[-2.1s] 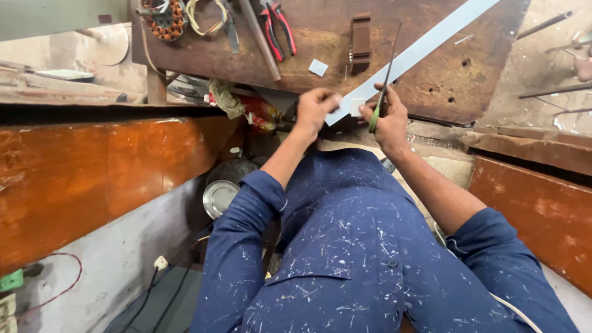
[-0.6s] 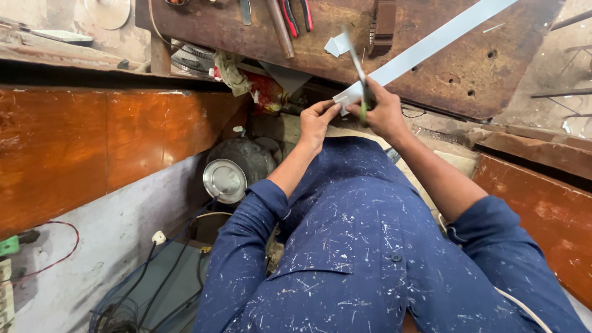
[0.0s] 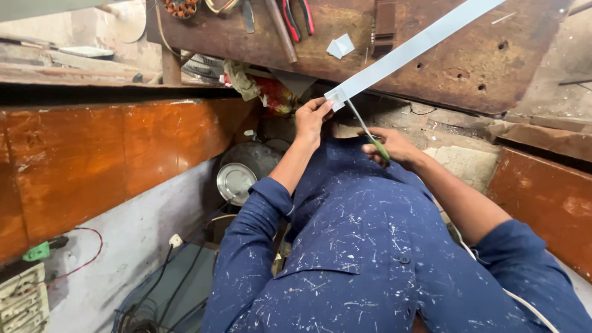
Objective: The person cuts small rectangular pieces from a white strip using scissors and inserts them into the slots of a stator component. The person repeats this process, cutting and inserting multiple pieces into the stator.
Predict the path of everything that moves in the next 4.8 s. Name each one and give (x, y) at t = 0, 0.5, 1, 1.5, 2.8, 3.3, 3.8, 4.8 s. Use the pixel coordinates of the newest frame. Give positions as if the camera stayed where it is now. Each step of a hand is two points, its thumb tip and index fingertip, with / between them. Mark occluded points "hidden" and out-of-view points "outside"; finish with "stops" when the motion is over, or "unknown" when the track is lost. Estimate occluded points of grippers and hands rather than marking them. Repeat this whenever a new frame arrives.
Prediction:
green-handled scissors: (366, 130) (358, 128) (359, 129) (358, 113) (370, 102) (359, 124) (357, 126) (360, 108)
long white strip: (416, 47) (418, 45) (412, 47) (431, 40) (433, 35) (431, 38) (422, 45) (434, 44)
small white template piece: (338, 100) (335, 103) (335, 105) (340, 109) (338, 99) (336, 100) (335, 102) (347, 119)
small white cut piece: hidden hidden hidden (335, 103) (341, 55) stops
left hand: (330, 103)/(330, 100) (330, 104)/(330, 102) (331, 105)/(330, 104) (335, 110)/(335, 109) (333, 101)/(334, 99) (330, 104)/(331, 101) (330, 105)/(330, 103) (341, 119)/(340, 118)
right hand: (363, 151)/(360, 133) (354, 147)/(351, 128) (354, 147)/(352, 129) (351, 136)/(350, 114) (363, 139)/(369, 104) (356, 144)/(352, 126) (353, 146)/(350, 127) (352, 133)/(352, 109)

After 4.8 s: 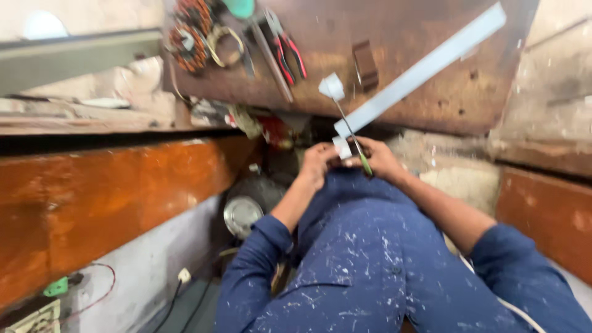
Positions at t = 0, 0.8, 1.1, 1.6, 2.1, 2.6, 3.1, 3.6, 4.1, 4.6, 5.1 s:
green-handled scissors: (354, 139) (398, 123) (379, 130) (355, 126) (360, 132) (370, 167) (355, 159) (354, 160) (353, 161) (352, 157) (365, 133)
long white strip: (421, 70) (421, 70) (397, 92) (399, 98) (405, 99) (404, 87) (406, 89) (408, 89) (409, 89) (410, 87) (419, 88)
small white template piece: (343, 149) (372, 137) (359, 145) (341, 142) (337, 145) (329, 135) (332, 135) (332, 136) (332, 137) (333, 139) (346, 151)
small white cut piece: (339, 142) (340, 75) stops
left hand: (338, 150)/(337, 148) (333, 102)/(308, 103) (335, 132)/(337, 131) (329, 149)/(332, 145) (330, 146)/(332, 143) (322, 135)/(324, 133) (326, 136)/(329, 134) (326, 139)/(328, 136) (327, 140)/(329, 137) (329, 143)/(330, 140) (339, 148)/(339, 147)
right hand: (349, 162)/(347, 140) (377, 141)/(388, 118) (362, 149)/(372, 123) (342, 147)/(350, 121) (347, 155)/(354, 126) (369, 187)/(364, 171) (351, 177)/(349, 160) (348, 178)/(347, 161) (348, 179)/(347, 161) (348, 174)/(344, 156) (352, 154)/(359, 125)

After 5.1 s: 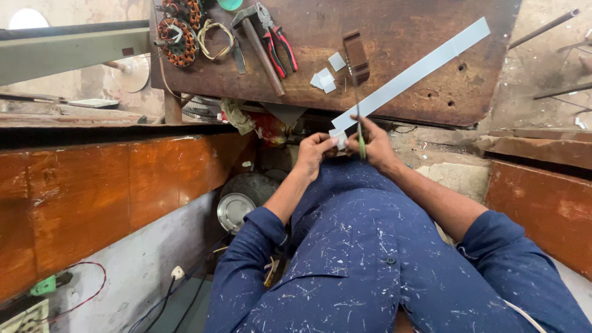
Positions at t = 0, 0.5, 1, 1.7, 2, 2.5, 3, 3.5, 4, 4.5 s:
green-handled scissors: (359, 122) (370, 116) (359, 104) (355, 154) (356, 145) (355, 153) (348, 150) (347, 152) (345, 146) (354, 127)
long white strip: (411, 76) (410, 75) (406, 79) (395, 86) (389, 82) (391, 93) (394, 86) (392, 82) (396, 84) (403, 79)
small white template piece: (340, 141) (351, 132) (340, 129) (331, 134) (328, 125) (328, 133) (327, 129) (326, 129) (329, 134) (336, 141)
small white cut piece: (335, 135) (322, 84) stops
left hand: (334, 139)/(334, 138) (337, 130)/(338, 129) (334, 129)/(335, 124) (326, 133)/(325, 130) (322, 127)/(322, 124) (322, 134)/(322, 130) (322, 130)/(322, 127) (321, 130)/(320, 129) (324, 134)/(323, 132) (330, 140)/(329, 139)
right hand: (347, 143)/(352, 115) (355, 137)/(364, 112) (346, 134)/(356, 107) (351, 169)/(347, 154) (352, 162)/(348, 149) (350, 171)/(346, 156) (345, 169)/(342, 154) (345, 171)/(342, 155) (342, 166)/(338, 145) (345, 153)/(347, 128)

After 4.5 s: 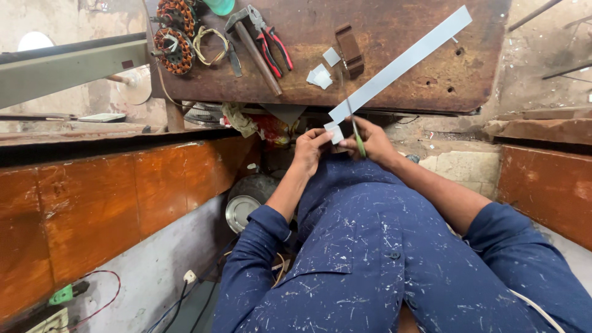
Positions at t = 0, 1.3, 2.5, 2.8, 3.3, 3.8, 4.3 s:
green-handled scissors: (352, 118) (372, 129) (349, 134) (361, 122) (401, 87) (380, 93) (373, 107)
small white template piece: (336, 134) (337, 123) (334, 123) (345, 129) (369, 105) (357, 114) (342, 119)
small white cut piece: (330, 129) (327, 65) (327, 65) (327, 65) (327, 65) hidden hidden
small white cut piece: hidden hidden hidden (339, 122) (347, 96) (327, 66) (327, 66)
left hand: (329, 134)/(329, 132) (332, 123)/(332, 120) (330, 125)/(330, 124) (339, 128)/(337, 128) (347, 101)/(347, 102) (341, 116)/(342, 114) (335, 119)/(336, 115)
right hand: (344, 146)/(346, 121) (365, 160)/(369, 129) (348, 153)/(343, 133) (351, 140)/(353, 114) (378, 108)/(391, 83) (366, 114)/(376, 87) (357, 136)/(368, 108)

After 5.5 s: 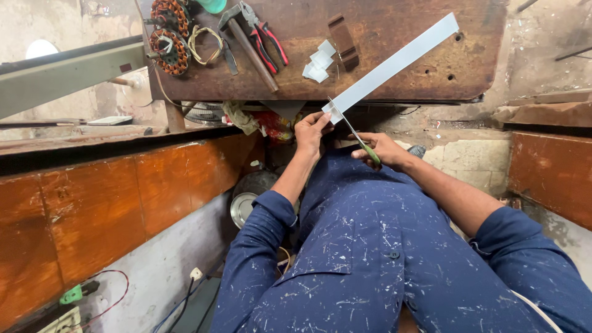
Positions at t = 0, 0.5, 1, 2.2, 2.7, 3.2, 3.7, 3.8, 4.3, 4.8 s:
green-handled scissors: (356, 135) (351, 126) (356, 115) (354, 83) (376, 142) (362, 132) (359, 133) (359, 131) (369, 112) (401, 92)
long white strip: (390, 68) (393, 68) (397, 57) (391, 67) (393, 69) (395, 70) (392, 70) (394, 70) (408, 64) (402, 72)
small white template piece: (334, 115) (336, 117) (341, 124) (344, 110) (339, 111) (340, 112) (338, 113) (339, 114) (351, 128) (374, 110)
small white cut piece: hidden hidden (336, 117) (321, 64) (321, 64) (321, 64) (321, 64) (321, 64) (321, 64) hidden
small white cut piece: hidden hidden hidden hidden hidden hidden hidden hidden (347, 121) (323, 65)
left hand: (328, 114)/(329, 114) (330, 117)/(331, 117) (335, 123)/(335, 124) (337, 114)/(337, 110) (332, 113)/(333, 109) (334, 115)/(334, 112) (333, 115)/(332, 113) (333, 117)/(333, 115) (345, 126)/(344, 125) (347, 106)/(345, 113)
right hand: (354, 156)/(349, 137) (351, 147)/(346, 127) (349, 143)/(346, 117) (348, 117)/(360, 86) (376, 165)/(369, 147) (359, 151)/(354, 132) (359, 155)/(353, 134) (359, 153)/(352, 132) (358, 135)/(359, 107) (379, 114)/(392, 90)

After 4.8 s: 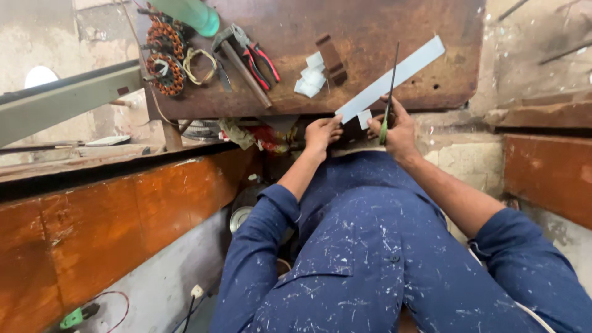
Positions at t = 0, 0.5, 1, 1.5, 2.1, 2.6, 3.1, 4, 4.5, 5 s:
green-handled scissors: (389, 100) (360, 92) (381, 153) (356, 139) (354, 135) (354, 138) (348, 127) (400, 87) (383, 100) (362, 89)
small white template piece: (364, 118) (348, 115) (339, 117) (334, 118) (334, 120) (339, 126) (339, 128) (368, 108) (360, 116) (348, 117)
small white cut piece: hidden hidden hidden hidden hidden hidden (335, 121) (324, 97) (318, 79) (318, 79)
left hand: (339, 115)/(337, 121) (341, 120)/(341, 116) (332, 119)/(332, 117) (328, 120)/(329, 118) (329, 122)/(329, 121) (331, 126)/(331, 124) (333, 129)/(333, 126) (325, 99)/(326, 100) (345, 119)/(346, 118) (343, 121)/(343, 114)
right hand: (369, 122)/(380, 98) (350, 118)/(357, 92) (379, 177)/(375, 155) (352, 158)/(349, 140) (351, 156)/(347, 136) (351, 162)/(348, 140) (348, 153)/(343, 134) (376, 107)/(389, 84) (367, 115)/(377, 88) (354, 115)/(361, 89)

